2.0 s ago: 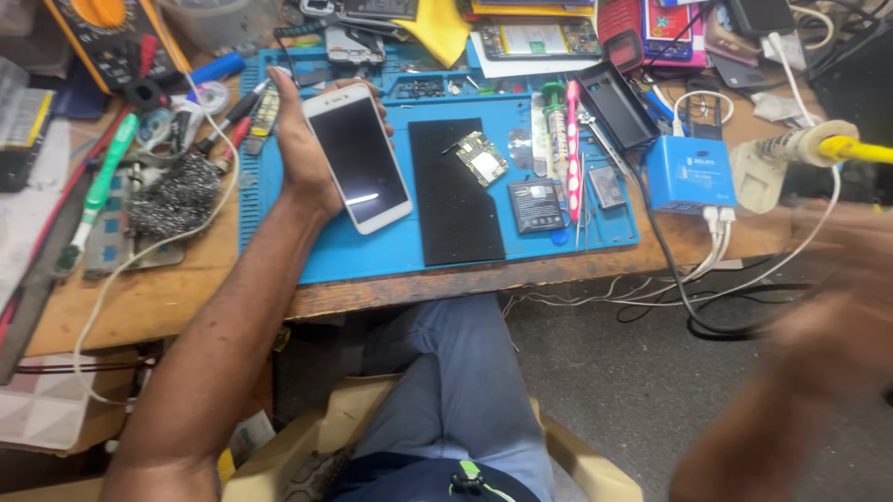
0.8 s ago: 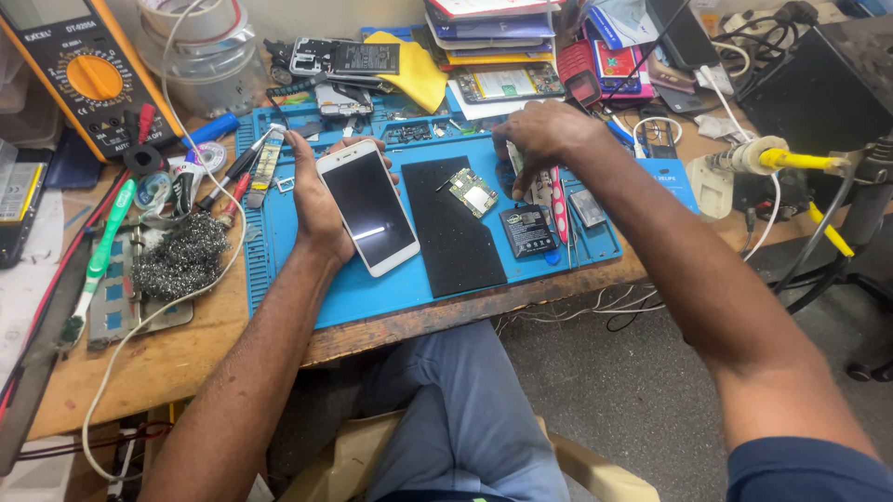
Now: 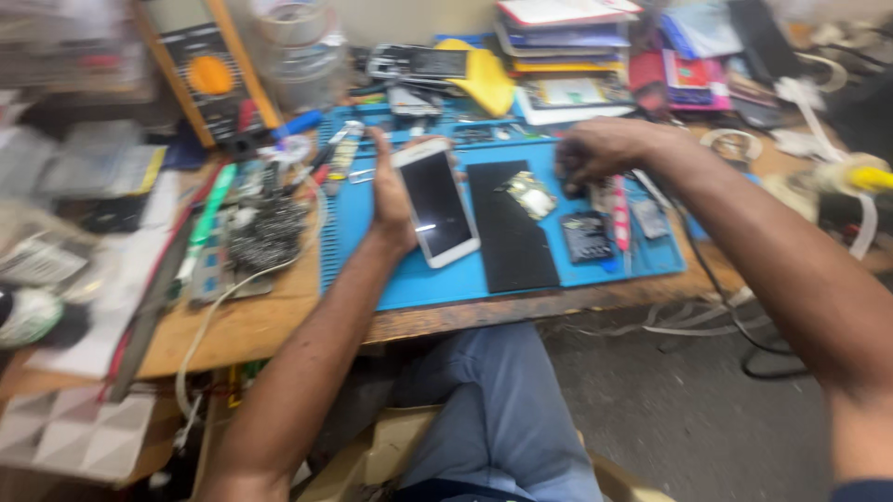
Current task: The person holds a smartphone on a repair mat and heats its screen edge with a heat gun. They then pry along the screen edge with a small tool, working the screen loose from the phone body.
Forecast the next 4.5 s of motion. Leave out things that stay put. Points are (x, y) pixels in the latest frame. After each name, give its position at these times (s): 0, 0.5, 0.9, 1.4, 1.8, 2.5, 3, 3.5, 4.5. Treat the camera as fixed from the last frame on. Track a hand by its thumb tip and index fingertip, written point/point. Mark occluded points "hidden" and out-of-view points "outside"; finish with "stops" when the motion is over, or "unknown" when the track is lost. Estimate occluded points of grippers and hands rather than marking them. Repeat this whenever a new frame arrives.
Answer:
thin dark pry card: (568, 167) (527, 234) (507, 222) (486, 206) (484, 199) (478, 197) (476, 179) (478, 166) (495, 190)
left hand: (363, 128)/(444, 144) (379, 124)/(450, 139) (385, 131)/(448, 146) (377, 132)/(444, 147) (376, 131)/(444, 146) (375, 133)/(443, 147) (388, 134)/(453, 148) stops
right hand: (568, 196)/(564, 175) (528, 259)/(518, 227) (509, 232)/(509, 213) (486, 214)/(486, 196) (485, 208)/(489, 199) (475, 212)/(481, 192) (473, 196)/(478, 174) (471, 179)/(475, 169) (488, 212)/(502, 228)

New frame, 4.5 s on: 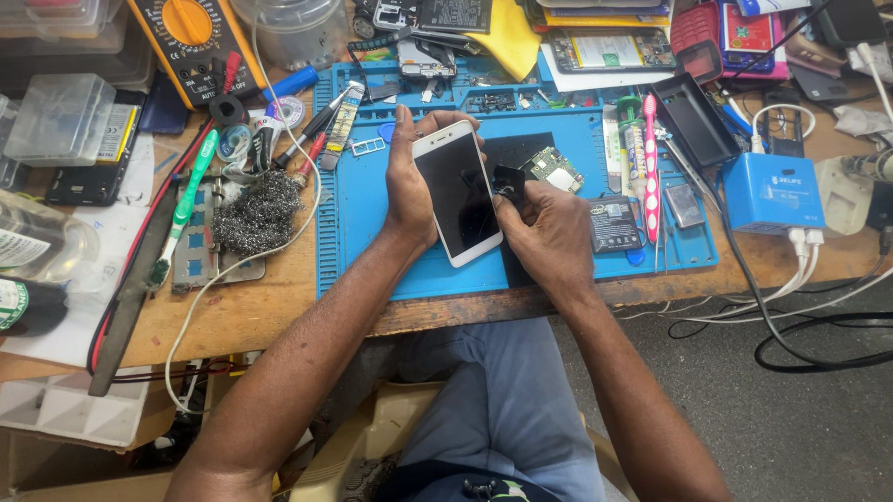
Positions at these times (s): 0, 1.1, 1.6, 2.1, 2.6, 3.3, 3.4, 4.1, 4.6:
thin dark pry card: (508, 185) (502, 195) (500, 168) (504, 164) (509, 161) (505, 157) (505, 156) (513, 150) (513, 176)
left hand: (395, 107)/(468, 125) (402, 115)/(474, 130) (406, 114)/(473, 133) (416, 115)/(482, 136) (416, 113)/(483, 137) (422, 120)/(482, 141) (423, 121)/(484, 141) (426, 114)/(486, 133) (416, 106)/(481, 127)
right hand: (498, 201)/(512, 219) (493, 201)/(510, 217) (492, 172)/(500, 180) (496, 171)/(499, 178) (501, 168)/(508, 171) (497, 165)/(502, 172) (496, 165)/(499, 169) (499, 151)/(513, 152) (499, 187)/(513, 185)

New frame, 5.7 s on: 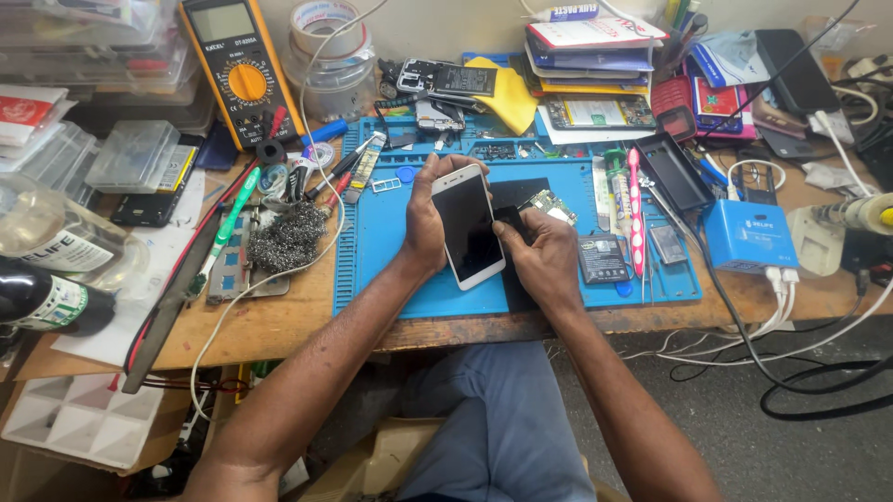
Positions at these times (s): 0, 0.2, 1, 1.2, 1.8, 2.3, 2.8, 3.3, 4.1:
thin dark pry card: (509, 220) (510, 219) (508, 182) (511, 184) (517, 183) (523, 190) (563, 157) (508, 209) (509, 219)
left hand: (427, 153)/(480, 171) (430, 155)/(481, 174) (436, 160)/(489, 178) (439, 165)/(491, 182) (435, 164)/(492, 185) (441, 168)/(492, 192) (433, 161)/(500, 180) (406, 149)/(475, 168) (406, 155)/(472, 171)
right hand: (497, 225)/(514, 242) (498, 223)/(506, 238) (504, 183)/(506, 185) (504, 186)/(507, 187) (506, 186)/(507, 185) (509, 185)/(515, 192) (557, 153)/(549, 162) (509, 221)/(508, 229) (500, 225)/(511, 231)

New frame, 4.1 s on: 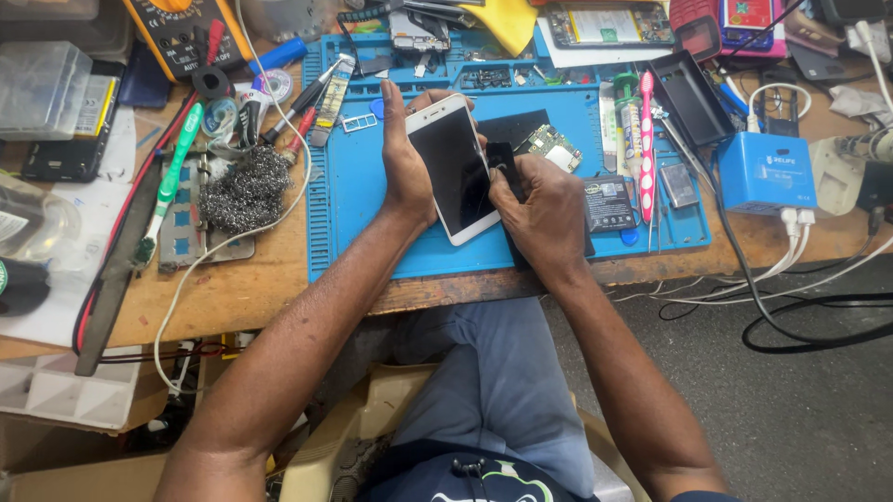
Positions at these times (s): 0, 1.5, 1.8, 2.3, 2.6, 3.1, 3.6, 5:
white smartphone: (453, 169) (455, 170) (454, 169) (455, 168) (453, 169) (451, 171) (405, 142) (443, 166)
thin dark pry card: (502, 163) (507, 173) (514, 190) (519, 195) (516, 195) (517, 198) (517, 208) (500, 189)
left hand: (378, 87)/(458, 106) (378, 90)/(461, 109) (377, 84)/(461, 108) (373, 83)/(461, 93) (376, 87)/(454, 99) (372, 95)/(448, 103) (305, 97)/(377, 70) (364, 85)/(441, 95)
right hand: (493, 171)/(504, 178) (500, 187)/(525, 205) (507, 202)/(529, 212) (508, 205)/(519, 213) (506, 206)/(521, 214) (508, 207)/(518, 216) (504, 211)/(510, 220) (496, 197)/(508, 201)

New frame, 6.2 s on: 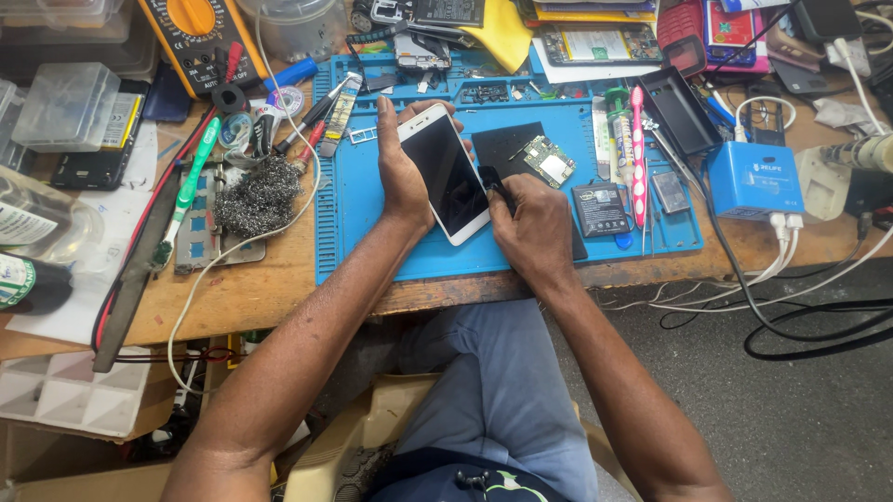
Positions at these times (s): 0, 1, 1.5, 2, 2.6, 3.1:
thin dark pry card: (494, 185) (482, 159) (473, 134) (499, 171) (498, 174) (488, 176)
right hand: (492, 192)/(501, 200) (479, 165)/(484, 168) (472, 142)/(477, 156) (496, 183)/(493, 182) (493, 185)/(498, 189) (476, 170)/(489, 180)

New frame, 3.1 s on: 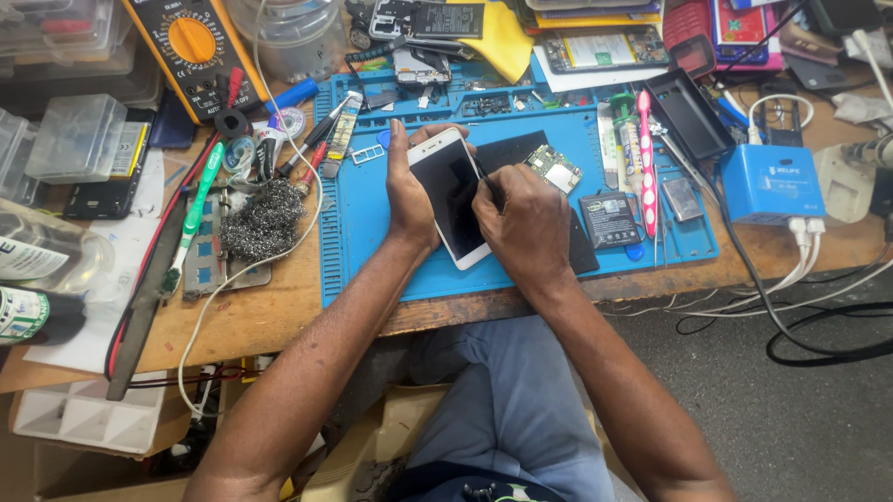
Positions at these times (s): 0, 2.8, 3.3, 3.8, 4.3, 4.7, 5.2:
white smartphone: (451, 198) (424, 191) (443, 250) stops
thin dark pry card: (493, 191) (551, 213) (551, 213) (544, 209) (571, 196) stops
black heat gun: hidden outside outside outside (748, 279) (742, 294) (655, 145)
left hand: (388, 123)/(457, 133) (395, 123)/(408, 114) (398, 204)/(403, 193) (555, 277)/(566, 256) (739, 386)/(728, 325) (730, 322)/(735, 327) (420, 305)/(361, 218)
right hand: (481, 185)/(495, 195) outside unknown

